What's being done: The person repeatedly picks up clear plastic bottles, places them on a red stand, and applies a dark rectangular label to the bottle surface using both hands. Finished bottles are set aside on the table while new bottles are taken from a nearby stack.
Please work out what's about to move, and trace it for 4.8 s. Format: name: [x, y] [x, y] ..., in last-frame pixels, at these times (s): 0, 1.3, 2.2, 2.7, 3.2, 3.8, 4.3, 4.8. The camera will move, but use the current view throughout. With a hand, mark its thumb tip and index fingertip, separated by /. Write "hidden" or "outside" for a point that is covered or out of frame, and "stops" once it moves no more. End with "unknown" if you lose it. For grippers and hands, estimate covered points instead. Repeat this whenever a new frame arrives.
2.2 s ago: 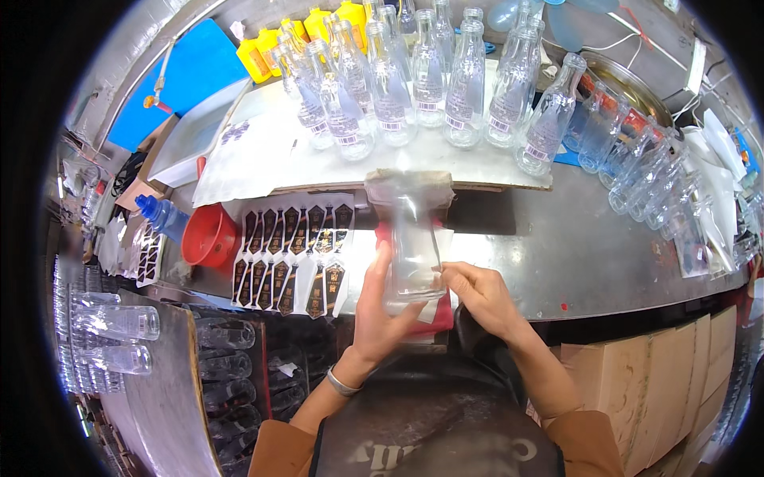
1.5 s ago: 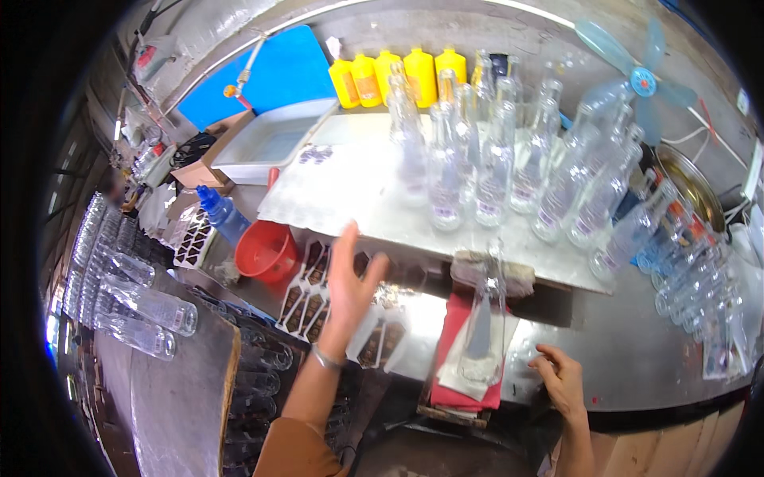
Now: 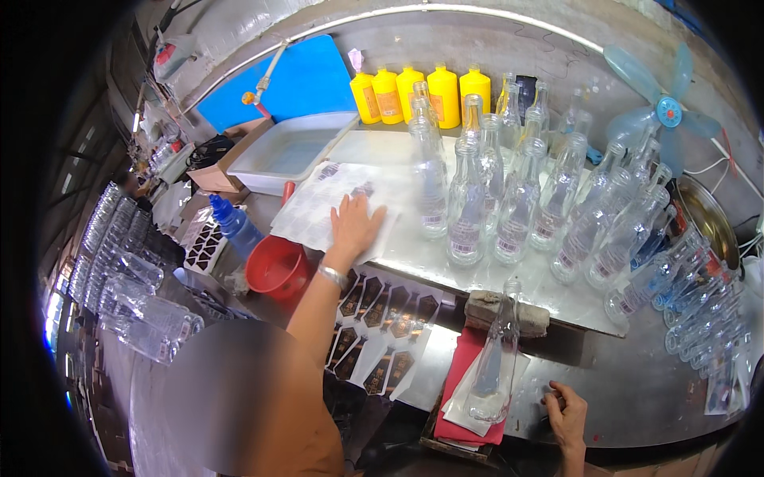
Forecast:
translucent barcode label: [327, 172] [327, 172] [327, 172] [325, 184] [328, 226] [326, 244] [408, 317] [510, 405]
translucent barcode label: [362, 191] [373, 238] stops
left hand: [384, 211]/[360, 196] [348, 204]/[326, 197] [297, 186]/[303, 192] [341, 199]/[330, 196] [351, 248]/[336, 231] [335, 259]/[329, 237] [398, 306]/[402, 289] [480, 421]/[496, 391]
right hand: [548, 397]/[553, 385] [558, 398]/[563, 387] [564, 404]/[569, 393] [562, 402]/[568, 391] [565, 411]/[570, 400] [562, 417]/[568, 404] [486, 421]/[514, 385] [486, 419]/[508, 383]

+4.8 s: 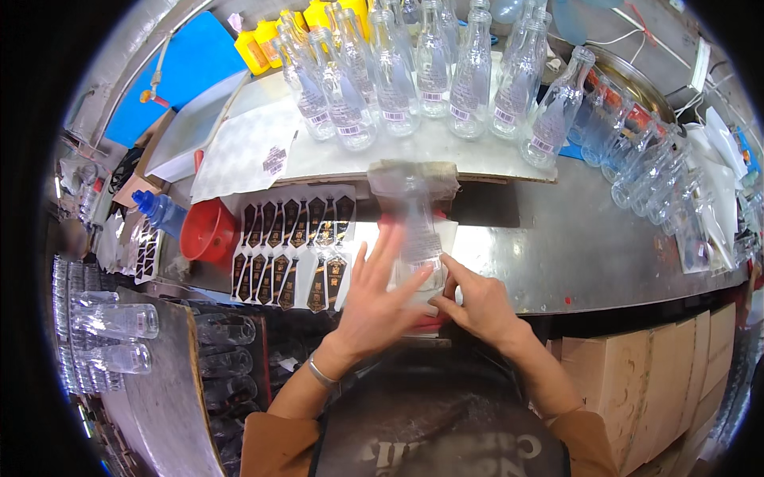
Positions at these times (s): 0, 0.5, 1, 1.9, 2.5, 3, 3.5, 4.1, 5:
clear bottle: [419, 238] [416, 231] [416, 233] [417, 234] [417, 226] [419, 237] [408, 237] [409, 220] [409, 210]
black scraper card: hidden [466, 291] [461, 293] [438, 202] [428, 194] [420, 187] [431, 287] [454, 273] [492, 250]
translucent barcode label: [419, 244] [418, 245] [414, 247] [417, 245] [426, 229] [422, 247] [406, 251] [407, 241] [408, 226]
left hand: [423, 300]/[427, 261] [407, 257]/[407, 214] [414, 261]/[411, 217] [417, 264]/[402, 211] [423, 300]/[378, 234] [422, 299]/[369, 236] [409, 301]/[376, 238] [418, 297]/[368, 240] [423, 238]/[399, 202]
right hand: [435, 302]/[444, 256] [440, 241]/[442, 225] [430, 252]/[434, 227] [450, 200]/[451, 177] [413, 299]/[409, 288] [426, 199]/[427, 189] [451, 301]/[445, 289] [395, 273]/[391, 263] [495, 230]/[480, 214]

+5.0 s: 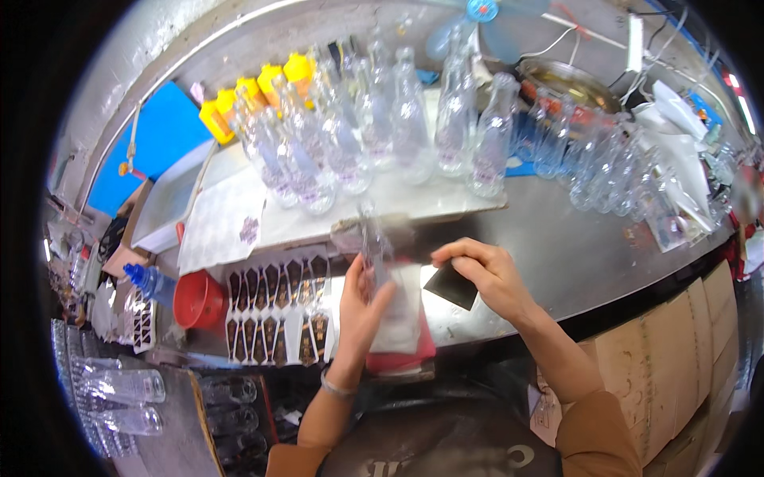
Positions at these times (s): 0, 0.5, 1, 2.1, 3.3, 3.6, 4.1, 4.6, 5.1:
clear bottle: [377, 260] [441, 197] [455, 156] stops
clear bottle: hidden hidden hidden [415, 290] [386, 280] stops
black scraper card: [452, 285] hidden hidden hidden [490, 363] [479, 360] [476, 353] [464, 351] [451, 349]
translucent barcode label: [380, 274] [436, 216] [446, 179] stops
dark tie-shaped label: [279, 342] [279, 342] hidden hidden [279, 345] [287, 354] [380, 283] [385, 295] [385, 292]
left hand: [392, 284]/[366, 254] [387, 322]/[353, 274] [386, 302]/[363, 266] [423, 322]/[394, 257] [290, 370]/[280, 352] [283, 350]/[291, 351] [390, 313]/[387, 308] [392, 300]/[380, 259] [392, 298]/[380, 256]
right hand: [452, 266]/[436, 254] [438, 145]/[450, 126] [477, 90]/[498, 61] [411, 203]/[420, 179] [473, 318]/[470, 303] [467, 323]/[466, 311] [457, 314]/[456, 301] [402, 307]/[407, 276] [400, 307]/[406, 277]

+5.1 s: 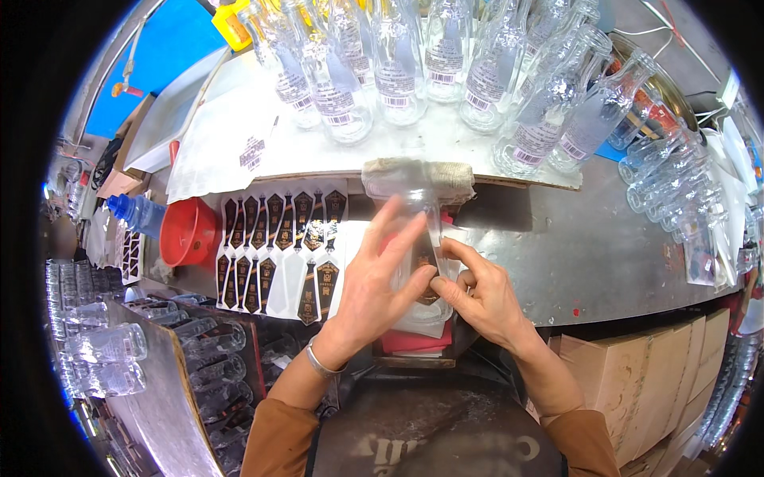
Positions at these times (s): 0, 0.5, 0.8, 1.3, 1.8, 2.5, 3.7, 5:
black scraper card: [481, 339] [468, 336] [467, 336] [465, 336] [478, 296] [492, 249] [429, 293] [414, 221]
left hand: [427, 269]/[423, 215] [419, 289]/[391, 223] [414, 286]/[393, 227] unknown
right hand: [435, 282]/[445, 241] [442, 282]/[448, 248] [440, 282]/[444, 249] [437, 282]/[443, 248] [436, 277]/[442, 248] [510, 218]/[494, 217] [446, 285]/[423, 277] [445, 245]/[437, 235]

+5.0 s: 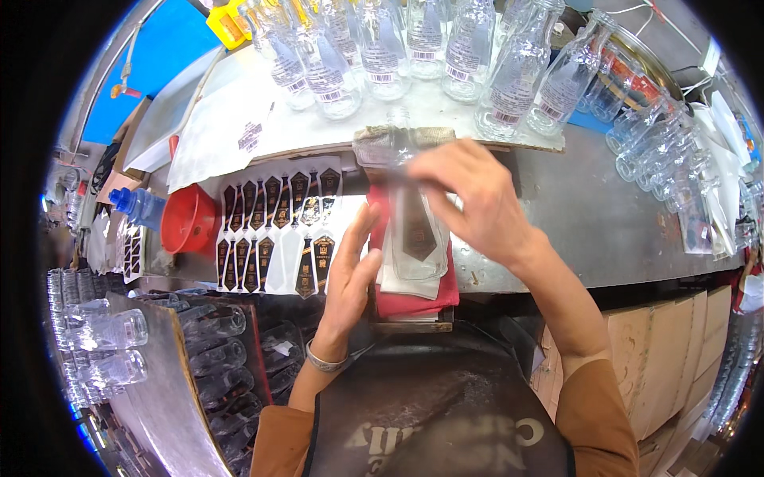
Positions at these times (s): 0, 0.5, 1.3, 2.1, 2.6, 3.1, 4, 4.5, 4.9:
black scraper card: [400, 179] [455, 204] [397, 163] [453, 222] [457, 222] [411, 147] [412, 146] [423, 263] [449, 187]
left hand: [379, 256]/[363, 205] [401, 244]/[382, 204] [355, 196]/[364, 182] [390, 159]/[414, 174] [376, 163]/[406, 173] [351, 192]/[375, 190] [354, 215]/[359, 199] [406, 284]/[373, 212] [411, 280]/[394, 219]
right hand: [431, 201]/[422, 189] [461, 201]/[461, 180] [427, 185]/[415, 162] [409, 159]/[425, 194] [430, 157]/[426, 187] [427, 133]/[413, 110] [413, 180]/[411, 168] [448, 271]/[444, 264] [455, 199]/[449, 173]

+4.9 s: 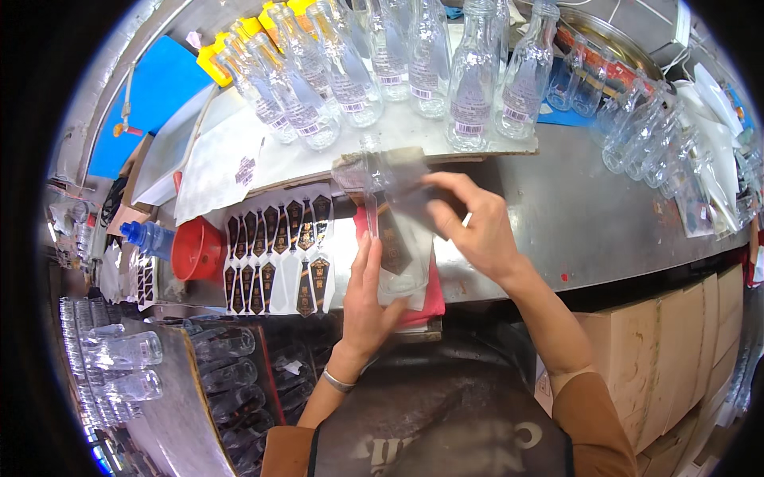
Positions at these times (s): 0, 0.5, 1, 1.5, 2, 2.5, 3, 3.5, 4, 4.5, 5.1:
black scraper card: [421, 203] [391, 173] [465, 276] hidden hidden hidden hidden [440, 289] [437, 286] [459, 229] [399, 211]
translucent barcode label: [245, 171] [245, 171] [245, 171] [245, 171] [244, 179] [380, 199] [386, 239] stops
left hand: [401, 294]/[376, 237] [406, 291]/[360, 236] [414, 287]/[349, 221] [337, 250]/[291, 211] [258, 200]/[249, 187] [373, 228]/[377, 213] [392, 255]/[383, 211] [388, 250]/[383, 210] [391, 248]/[382, 207] [390, 249]/[383, 208] [402, 276]/[356, 212]
right hand: [428, 213]/[420, 189] [395, 183]/[380, 164] [443, 239]/[427, 254] [452, 265]/[453, 246] [459, 263]/[460, 241] [419, 287]/[423, 244] [427, 282]/[427, 241] [407, 238]/[412, 218] [404, 237]/[408, 215] [468, 202]/[455, 199] [404, 198]/[395, 174]

